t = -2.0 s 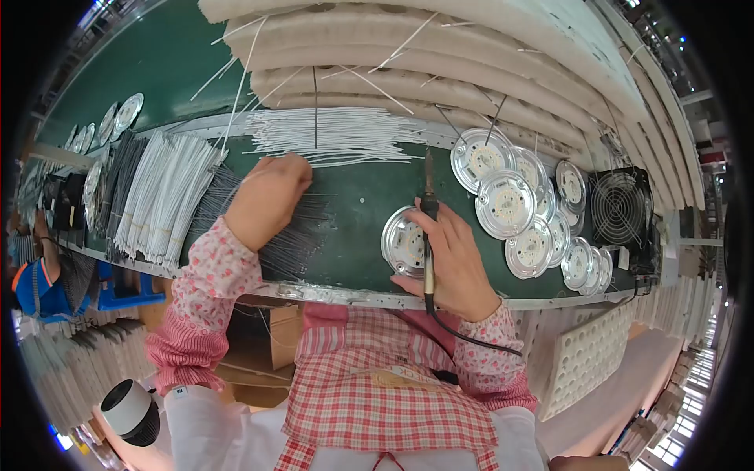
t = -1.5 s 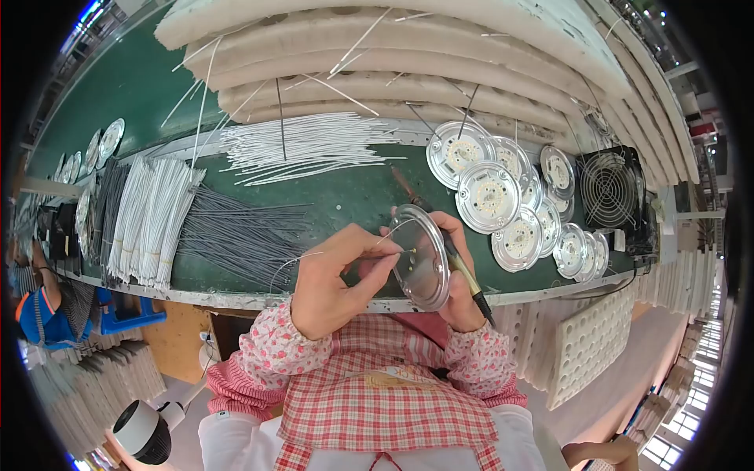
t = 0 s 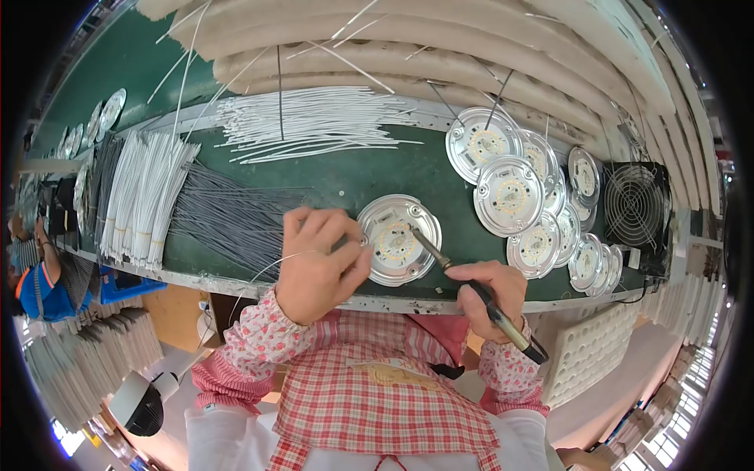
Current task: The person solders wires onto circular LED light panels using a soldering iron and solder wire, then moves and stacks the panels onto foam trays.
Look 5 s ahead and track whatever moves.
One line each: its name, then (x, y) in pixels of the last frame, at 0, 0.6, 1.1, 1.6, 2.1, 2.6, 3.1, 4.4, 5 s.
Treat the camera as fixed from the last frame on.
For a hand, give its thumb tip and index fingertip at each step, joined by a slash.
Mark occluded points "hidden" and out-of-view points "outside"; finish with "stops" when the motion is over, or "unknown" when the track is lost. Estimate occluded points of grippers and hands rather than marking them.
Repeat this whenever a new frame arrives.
soldering iron: (471, 286) (460, 288) (477, 268) (476, 256) (437, 221) (466, 318) (493, 230) (455, 220) (469, 297)
round silver LED panel: (397, 239) (403, 237) (405, 232) (404, 236) (399, 236) (444, 274) (445, 216) (401, 237) (406, 239)
thin silver solder wire: (280, 259) (291, 259) (309, 265) (317, 271) (309, 276) (324, 254) (344, 226) (314, 228) (309, 229)
gray lead wire: hidden hidden hidden hidden hidden hidden (353, 175) hidden (393, 159)
white lead wire: hidden hidden hidden hidden hidden hidden (369, 232) (312, 227) (291, 219)
left hand: (362, 253)/(354, 254) (382, 260)/(369, 259) (390, 254)/(384, 253) (376, 254)/(394, 232) (365, 259)/(399, 228) (430, 147)/(433, 132) (435, 237)/(442, 227) (417, 240)/(399, 228) (387, 253)/(380, 250)
right hand: (459, 289)/(453, 271) (453, 293)/(439, 277) (469, 278)/(452, 261) (473, 266)/(456, 247) (398, 276)/(429, 216) (448, 317)/(457, 299) (463, 249)/(485, 228) (389, 281)/(454, 207) (454, 297)/(451, 284)

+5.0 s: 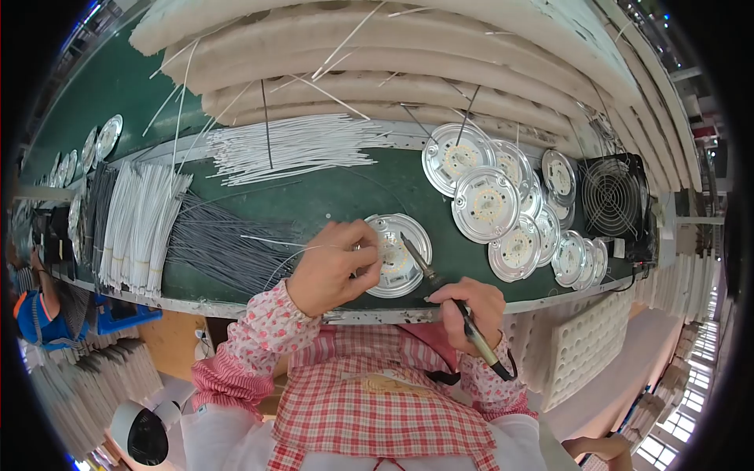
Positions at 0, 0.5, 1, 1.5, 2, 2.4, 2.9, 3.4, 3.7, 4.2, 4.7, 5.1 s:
soldering iron: (454, 301) (441, 305) (447, 295) (450, 292) (457, 266) (498, 244) (515, 219) (513, 219) (461, 249) (450, 250) (441, 244) (422, 247)
round silver LED panel: (392, 254) (393, 254) (392, 253) (392, 253) (388, 253) hidden outside hidden hidden hidden hidden hidden
round silver LED panel: (485, 204) (485, 204) (485, 204) (485, 204) (485, 204) (485, 204) (483, 205) (477, 219) (428, 254) (420, 260) (394, 266) (376, 260)
thin silver solder wire: (300, 251) (307, 256) (302, 263) (295, 277) hidden hidden hidden hidden hidden (290, 247) (290, 265) (286, 259)
left hand: (374, 268)/(368, 266) (377, 266)/(371, 264) (362, 264)/(378, 249) (350, 272)/(384, 244) (392, 262)/(389, 220) unknown
right hand: (440, 302)/(436, 291) (433, 307)/(425, 293) (443, 295)/(432, 283) (419, 302)/(432, 268) (377, 322)/(447, 247) (436, 276)/(491, 230) (469, 242)/(506, 209) (450, 248)/(513, 197) (408, 302)/(458, 216) (458, 304)/(434, 209) (370, 327)/(427, 226) (356, 295)/(411, 236)

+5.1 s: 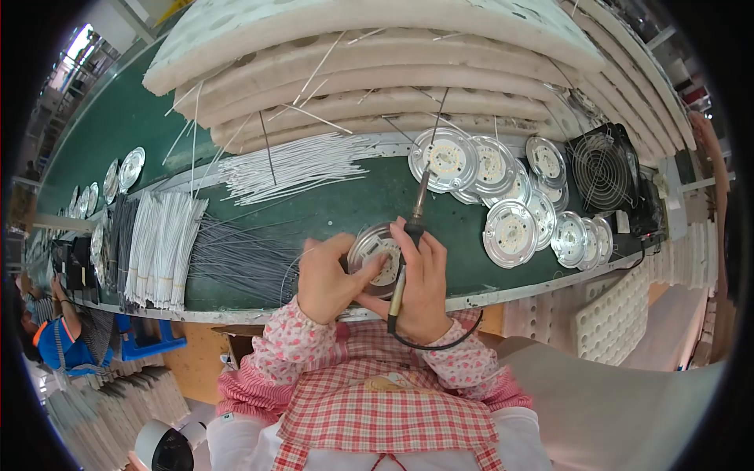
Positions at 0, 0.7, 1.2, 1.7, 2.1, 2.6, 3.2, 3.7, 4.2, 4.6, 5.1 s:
soldering iron: (411, 238) (439, 283) (445, 259) (448, 264) (399, 237) (455, 294) (465, 237) (464, 238) (453, 250) (424, 214) (421, 230)
round silver LED panel: (377, 259) (383, 255) (384, 254) (384, 254) (377, 255) (429, 309) (429, 245) (428, 247) (435, 252) (400, 250) (388, 259)
thin silver solder wire: (293, 261) (301, 271) (304, 274) (307, 293) (308, 293) (323, 275) (344, 249) (338, 260) (339, 273) (312, 234) (313, 234)
gray lead wire: hidden hidden hidden hidden hidden (346, 283) (347, 202) (348, 202) (363, 201) hidden hidden
white lead wire: hidden hidden hidden hidden hidden hidden (333, 267) (326, 281) (326, 298) (314, 297) (300, 297)
left hand: (380, 262)/(358, 258) (365, 269)/(360, 260) (368, 264)/(367, 254) (353, 277)/(372, 249) (358, 277)/(375, 252) (355, 183)/(357, 172) (416, 255)/(419, 247) (415, 261)/(419, 254) (414, 270)/(420, 257) (382, 253)/(389, 239) (399, 257)/(385, 248)
right hand: (359, 290)/(397, 227) (431, 291)/(420, 277) (442, 267)/(426, 260) (439, 266)/(427, 261) (376, 293)/(390, 235) (447, 319)/(442, 295) (445, 247)/(455, 231) (441, 253)/(453, 236) (418, 270)/(435, 246) (398, 297)/(411, 207) (378, 296)/(413, 219)

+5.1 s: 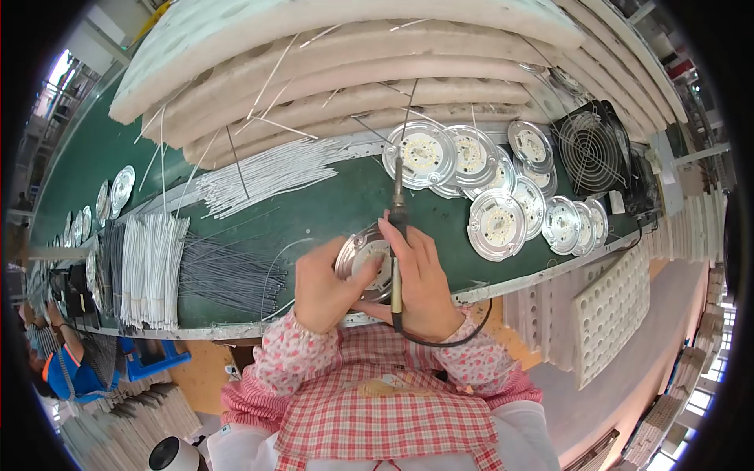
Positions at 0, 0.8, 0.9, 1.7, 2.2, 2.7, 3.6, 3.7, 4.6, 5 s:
soldering iron: (397, 232) (432, 288) (432, 289) (437, 284) (430, 261) (477, 260) (658, 52) (654, 59) (437, 279) (420, 233)
round silver LED panel: (368, 264) (379, 259) (380, 259) (381, 258) (380, 259) (425, 283) (649, 40) hidden hidden hidden
round silver LED panel: (419, 154) (419, 154) (419, 154) (419, 154) (419, 154) (419, 154) (419, 154) (419, 154) (390, 249) (385, 246)
thin silver solder wire: (289, 245) (300, 264) (300, 264) (304, 288) (301, 294) (244, 283) hidden hidden hidden hidden
white lead wire: (280, 310) hidden hidden hidden hidden (363, 330) hidden hidden hidden hidden
left hand: (377, 261)/(364, 252) (365, 270)/(362, 264) (366, 269)/(363, 263) (341, 282)/(373, 254) (346, 284)/(371, 254) (306, 269)/(324, 229) (341, 271)/(347, 252) (362, 244)/(369, 227) (379, 304)/(387, 283) (287, 271)/(281, 276)
right hand: (361, 302)/(386, 222) (426, 297)/(418, 282) (427, 295)/(417, 281) (441, 283)/(425, 275) (401, 292)/(413, 252) (411, 338)/(465, 236) (645, 38)/(665, 42) unknown

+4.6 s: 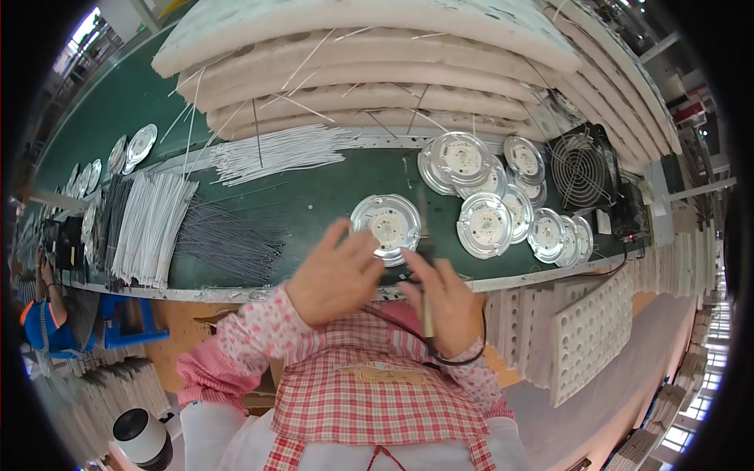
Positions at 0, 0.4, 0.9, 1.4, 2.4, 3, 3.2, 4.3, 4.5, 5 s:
soldering iron: (425, 261) (415, 218) (412, 212) (403, 220) (398, 209) (436, 251) (436, 250) (436, 246) (435, 243) (440, 239)
round silver LED panel: (385, 230) (380, 227) (383, 226) (384, 231) (370, 228) (379, 230) stops
thin silver solder wire: hidden hidden (258, 220) (289, 233) (294, 224) (300, 232) (301, 232) (306, 230) (308, 230) (300, 254)
gray lead wire: hidden hidden (320, 215) (343, 235) hidden hidden hidden hidden hidden hidden
left hand: (368, 281)/(379, 260) (287, 237)/(280, 241) (328, 221)/(327, 213) (365, 238)/(366, 228) (354, 216)/(339, 208) (362, 240)/(350, 244) (364, 238)/(351, 242) (366, 237)/(358, 238) (368, 235)/(360, 236) (344, 249)/(366, 226)
right hand: (408, 285)/(410, 268) (387, 259)/(394, 224) (379, 269)/(395, 193) (393, 269)/(389, 199) (361, 252)/(390, 196) (429, 257)/(417, 248) (430, 258)/(416, 249) (430, 251)/(417, 246) (429, 247)/(416, 243) (439, 234)/(423, 237)

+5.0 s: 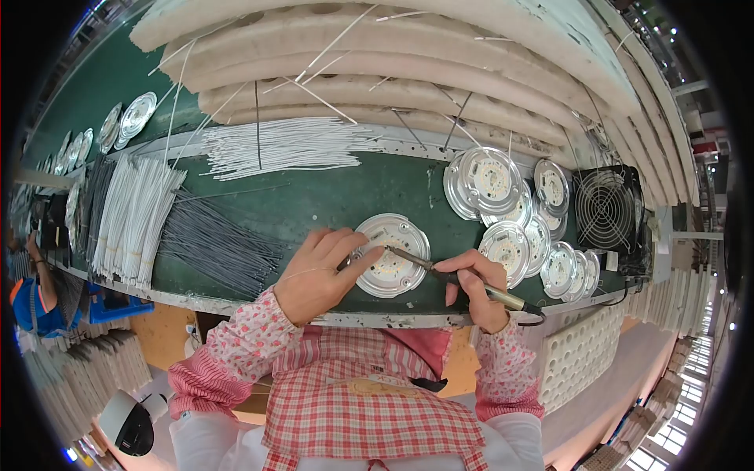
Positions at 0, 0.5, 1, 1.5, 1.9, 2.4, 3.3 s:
soldering iron: (459, 277) (440, 279) (463, 279) (447, 317) (419, 307) (419, 303) (424, 292)
round silver LED panel: (391, 254) (389, 255) (422, 304) (368, 249) (371, 243) stops
thin silver solder wire: (300, 274) (299, 276) (307, 233) (287, 260) (301, 252) (307, 248) (294, 239)
left hand: (350, 270)/(379, 251) (347, 275)/(381, 250) (371, 286)/(396, 273) (340, 275)/(337, 266) (358, 262)/(357, 252) (362, 257)/(363, 246) (360, 253)/(360, 242)
right hand: (460, 272)/(440, 270) (403, 294)/(426, 255) (433, 349)/(463, 248) (435, 316)/(449, 301) (410, 307)/(415, 289) (408, 306)/(408, 291) (405, 301)/(407, 279)

